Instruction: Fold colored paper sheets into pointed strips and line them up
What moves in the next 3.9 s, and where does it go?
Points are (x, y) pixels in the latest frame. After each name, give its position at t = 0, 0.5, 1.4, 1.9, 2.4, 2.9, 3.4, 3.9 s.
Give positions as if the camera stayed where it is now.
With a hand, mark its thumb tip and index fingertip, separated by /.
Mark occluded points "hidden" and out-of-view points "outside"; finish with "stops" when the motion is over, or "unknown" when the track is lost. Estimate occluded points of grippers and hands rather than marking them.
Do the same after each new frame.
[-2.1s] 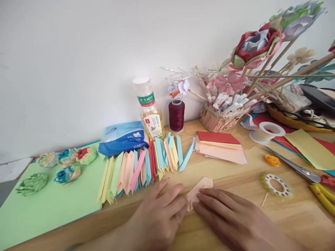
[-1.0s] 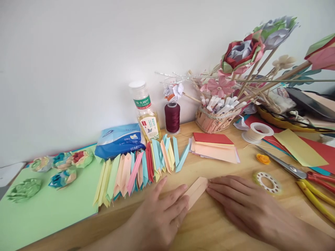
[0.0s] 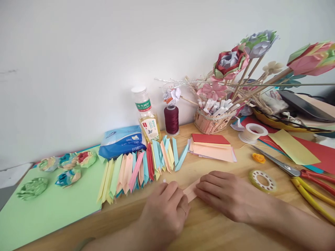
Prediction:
peach paper strip: (191, 192) (189, 190) (196, 186) (188, 190) (175, 189) (165, 196) (165, 200) (164, 193)
left hand: (186, 196)/(185, 202) (179, 188)/(181, 195) (184, 197)/(192, 188) (184, 200)/(186, 192) (168, 191)/(171, 195) (176, 200)/(174, 197) (162, 195)/(174, 193) (153, 175)/(157, 169)
right hand: (206, 198)/(198, 196) (197, 180)/(197, 187) (210, 186)/(197, 180) (199, 204)/(187, 189) (177, 193)/(179, 195) (166, 206)/(173, 210) (168, 214)/(176, 209) (172, 217)/(172, 202)

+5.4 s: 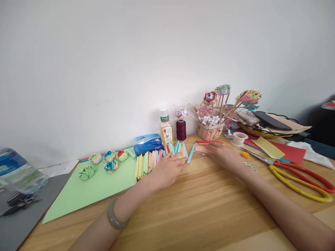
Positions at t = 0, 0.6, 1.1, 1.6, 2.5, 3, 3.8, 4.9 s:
peach paper sheet: hidden (202, 151) (197, 180) (205, 221) (209, 227) (208, 224) (210, 223) (211, 222)
light blue folded paper strip: (191, 154) (183, 144) (184, 149) stops
left hand: (175, 168)/(188, 166) (193, 158)/(191, 150) (191, 184)/(194, 187) (195, 225)/(197, 235) (190, 228)/(197, 238) (187, 222)/(193, 230) (192, 224)/(201, 225) (197, 226)/(198, 232)
right hand: (206, 151)/(204, 149) (209, 151)/(209, 153) (202, 188)/(199, 194) (220, 224)/(214, 226) (224, 215)/(228, 219) (222, 212)/(229, 221) (225, 214)/(231, 225) (230, 209)/(229, 214)

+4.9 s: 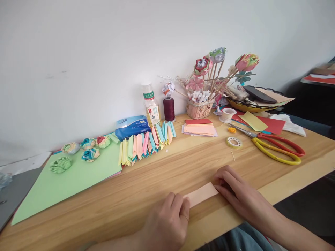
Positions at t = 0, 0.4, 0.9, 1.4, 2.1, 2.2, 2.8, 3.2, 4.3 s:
peach paper sheet: (199, 195) (192, 182) (189, 179) (193, 179) (189, 184) (189, 184) (189, 186) (191, 180) (200, 180)
left hand: (186, 202)/(186, 205) (181, 194)/(184, 191) (181, 198)/(185, 185) (185, 194)/(191, 188) (167, 204)/(178, 195) (168, 204)/(178, 195) (165, 184)/(178, 184) (182, 191)/(193, 182) (188, 202)/(192, 195)
right hand: (217, 181)/(215, 185) (197, 248)/(185, 189) (202, 239)/(184, 183) (217, 222)/(200, 177) (218, 208)/(201, 178) (219, 205)/(201, 178) (206, 183)/(197, 168) (205, 185)/(204, 188) (204, 197)/(201, 200)

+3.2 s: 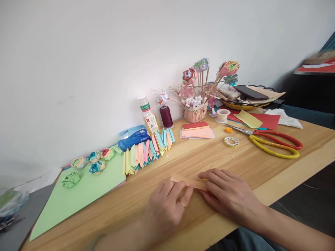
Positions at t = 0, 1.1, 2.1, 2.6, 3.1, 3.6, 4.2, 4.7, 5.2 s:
peach paper sheet: (191, 183) (199, 183) (198, 182) (198, 181) (195, 187) (209, 201) stops
left hand: (183, 194)/(192, 185) (189, 205)/(193, 198) (191, 211)/(194, 204) (193, 209)/(196, 202) (186, 196)/(188, 190) (184, 193)/(189, 188) (181, 191)/(189, 188) (180, 193)/(190, 189) (179, 191)/(190, 190)
right hand: (204, 187)/(204, 190) (203, 198)/(202, 202) (202, 192)/(204, 202) (203, 192)/(204, 197) (198, 211)/(189, 203) (198, 176)/(197, 178) (196, 182)/(195, 187) (199, 186)/(193, 187) (208, 185)/(202, 188)

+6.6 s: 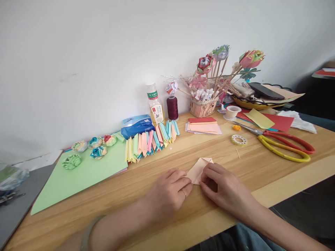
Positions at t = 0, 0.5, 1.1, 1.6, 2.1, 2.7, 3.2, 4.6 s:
peach paper sheet: (197, 172) (199, 172) (199, 178) (207, 188) (206, 193) (206, 192) (208, 191) (198, 177)
left hand: (191, 189)/(194, 185) (193, 188)/(194, 185) (189, 187)/(191, 181) (184, 182)/(194, 179) (186, 180)/(196, 176) (182, 179)/(194, 176) (181, 181)/(193, 179) (188, 183)/(190, 191)
right hand: (205, 178)/(206, 186) (208, 185)/(201, 187) (199, 200)/(195, 205) (203, 168)/(201, 169) (202, 176)/(199, 180) (204, 178)/(200, 182) (226, 174)/(219, 178) (216, 179)/(212, 184)

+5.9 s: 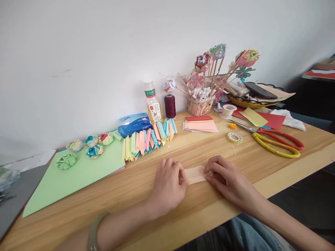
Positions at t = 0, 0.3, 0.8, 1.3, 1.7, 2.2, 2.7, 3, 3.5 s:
peach paper sheet: (195, 174) (195, 174) (196, 175) (192, 178) (187, 182) (191, 175) (191, 172) stops
left hand: (181, 179)/(184, 180) (189, 181)/(200, 184) (184, 185)/(186, 186) (178, 174)/(182, 166) (185, 178)/(181, 169) (180, 172)/(181, 177) (179, 174)/(183, 180) (178, 177)/(179, 174) (185, 181)/(180, 182)
right hand: (210, 173)/(206, 176) (216, 185)/(202, 180) (228, 188)/(208, 180) (207, 219)/(190, 206) (198, 175)/(186, 171) (208, 170)/(197, 160) (206, 172)/(199, 175) (204, 170)/(195, 169) (209, 170)/(198, 171)

